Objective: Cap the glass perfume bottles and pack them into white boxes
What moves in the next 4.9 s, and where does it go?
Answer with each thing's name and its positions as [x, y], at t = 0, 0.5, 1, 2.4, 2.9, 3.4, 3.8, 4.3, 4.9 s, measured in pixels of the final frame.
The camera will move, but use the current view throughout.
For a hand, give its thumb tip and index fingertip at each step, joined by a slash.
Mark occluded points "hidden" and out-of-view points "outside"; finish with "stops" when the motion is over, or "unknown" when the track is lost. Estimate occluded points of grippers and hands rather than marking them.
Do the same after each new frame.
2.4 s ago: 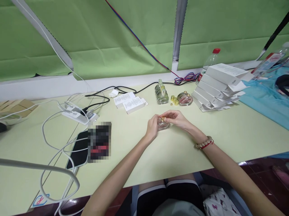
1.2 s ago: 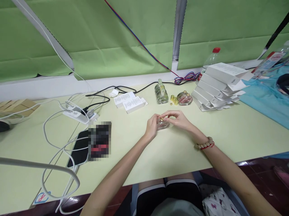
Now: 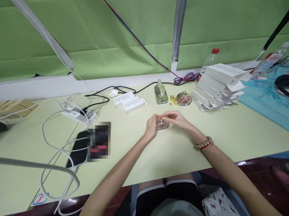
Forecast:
pink glass perfume bottle: [162, 124] [163, 124] [162, 124] [163, 124] [162, 124] [162, 124] [163, 117] [168, 108] [167, 106]
yellow perfume cap: [172, 98] [172, 98] [172, 98] [162, 117] [162, 117] [162, 118] [164, 111] [168, 101] [168, 100]
left hand: [158, 116]/[161, 119] [157, 116]/[161, 119] [158, 115]/[161, 118] [157, 116]/[161, 119] [157, 116]/[161, 119] [157, 116]/[161, 119] [153, 114]/[154, 113] [155, 118]/[155, 114] [156, 119]/[157, 115]
right hand: [163, 119]/[160, 117] [168, 109]/[163, 109] [172, 111]/[171, 103] [166, 115]/[164, 114] [166, 115]/[162, 118] [161, 122]/[163, 118] [160, 122]/[163, 108] [168, 112]/[172, 106] [169, 114]/[167, 113]

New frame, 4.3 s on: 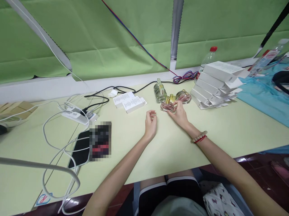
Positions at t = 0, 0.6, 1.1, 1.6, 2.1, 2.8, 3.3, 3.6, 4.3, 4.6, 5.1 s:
pink glass perfume bottle: [168, 107] [166, 105] [165, 102] stops
pink glass perfume bottle: [184, 98] [184, 98] [184, 98] [184, 98] [184, 98] [184, 98] [184, 98] [182, 101] [180, 103] [179, 103] [166, 112]
yellow perfume cap: [168, 100] [167, 98] [165, 96] stops
left hand: [155, 117]/[155, 112] [156, 117]/[157, 114] [156, 118]/[157, 114] [156, 118]/[158, 114] [156, 118]/[157, 114] [157, 118]/[158, 114] [157, 118]/[158, 115] [158, 119]/[159, 116] [159, 120]/[161, 117] [159, 119]/[160, 116] [159, 119]/[158, 114]
right hand: [168, 111]/[172, 105] [169, 112]/[167, 111] [163, 118]/[161, 108] [164, 116]/[164, 104] [164, 116]/[165, 104] [165, 116]/[164, 104] [177, 107]/[185, 93] [178, 108]/[186, 95] [178, 108]/[182, 98] [176, 108]/[179, 99] [171, 113]/[168, 107]

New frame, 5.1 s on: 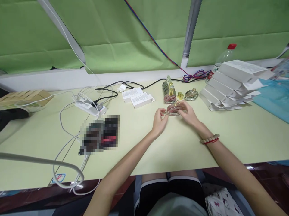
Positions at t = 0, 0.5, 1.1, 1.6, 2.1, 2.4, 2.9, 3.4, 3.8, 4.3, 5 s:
pink glass perfume bottle: [174, 110] [166, 121] [166, 122] [167, 121] [167, 120] [166, 120] [168, 120] stops
small gold spray nozzle: hidden [177, 101] [177, 101] [177, 101] [177, 101] [177, 104] [165, 109] [164, 113] stops
left hand: [166, 115]/[166, 111] [162, 113]/[167, 115] [163, 113]/[166, 115] [163, 113]/[167, 116] [161, 112]/[164, 115] [159, 112]/[163, 116] [162, 112]/[165, 116] stops
right hand: [178, 111]/[176, 105] [172, 112]/[169, 104] [168, 109]/[166, 99] [170, 107]/[169, 97] [176, 107]/[176, 101] [179, 106]/[177, 106] [167, 111]/[165, 110] [166, 117]/[165, 114] [166, 117]/[166, 115] [165, 118]/[167, 115] [167, 113]/[163, 108]

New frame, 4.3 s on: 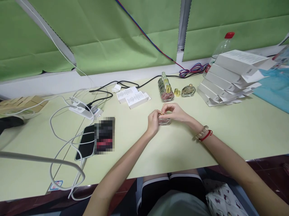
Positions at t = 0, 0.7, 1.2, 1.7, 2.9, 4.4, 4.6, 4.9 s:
yellow perfume cap: [178, 93] [178, 93] [178, 93] [178, 93] [176, 98] [178, 100] stops
right hand: [160, 118]/[163, 115] [163, 113]/[158, 108] [161, 113]/[159, 109] [161, 113]/[158, 110] [178, 101]/[176, 95] [176, 102]/[174, 99] stops

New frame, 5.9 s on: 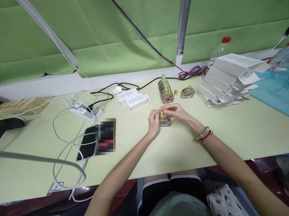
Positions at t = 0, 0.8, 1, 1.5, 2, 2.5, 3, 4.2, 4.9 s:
pink glass perfume bottle: [165, 121] [166, 122] [166, 122] [166, 122] [164, 124] [160, 127] [167, 109] [168, 102] [168, 102]
yellow perfume cap: [163, 115] [163, 115] [163, 115] [163, 116] [162, 115] [160, 117] [167, 102] [169, 95] [169, 95]
left hand: [159, 112]/[162, 116] [159, 112]/[162, 117] [159, 112]/[163, 114] [159, 111]/[163, 113] [155, 112]/[158, 114] [155, 112]/[156, 115] [156, 113]/[159, 110] [156, 113]/[159, 113] [157, 113]/[159, 113]
right hand: [163, 112]/[161, 111] [162, 111]/[159, 106] [161, 112]/[159, 108] [161, 112]/[163, 110] [161, 115]/[160, 116] [154, 123]/[159, 119] [165, 106]/[167, 102] [170, 105]/[172, 97] [170, 104]/[172, 93]

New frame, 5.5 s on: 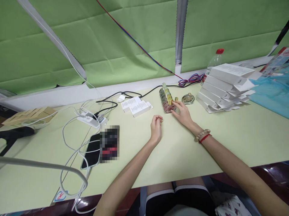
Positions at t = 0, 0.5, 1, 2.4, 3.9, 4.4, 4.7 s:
greenish glass perfume bottle: [188, 99] [188, 99] [188, 99] [183, 109] [169, 116] stops
right hand: [172, 110]/[171, 102] [173, 110]/[172, 103] [174, 111]/[174, 103] [186, 101]/[184, 104] [181, 108]/[182, 95] [180, 109]/[176, 99] [180, 107]/[178, 98]

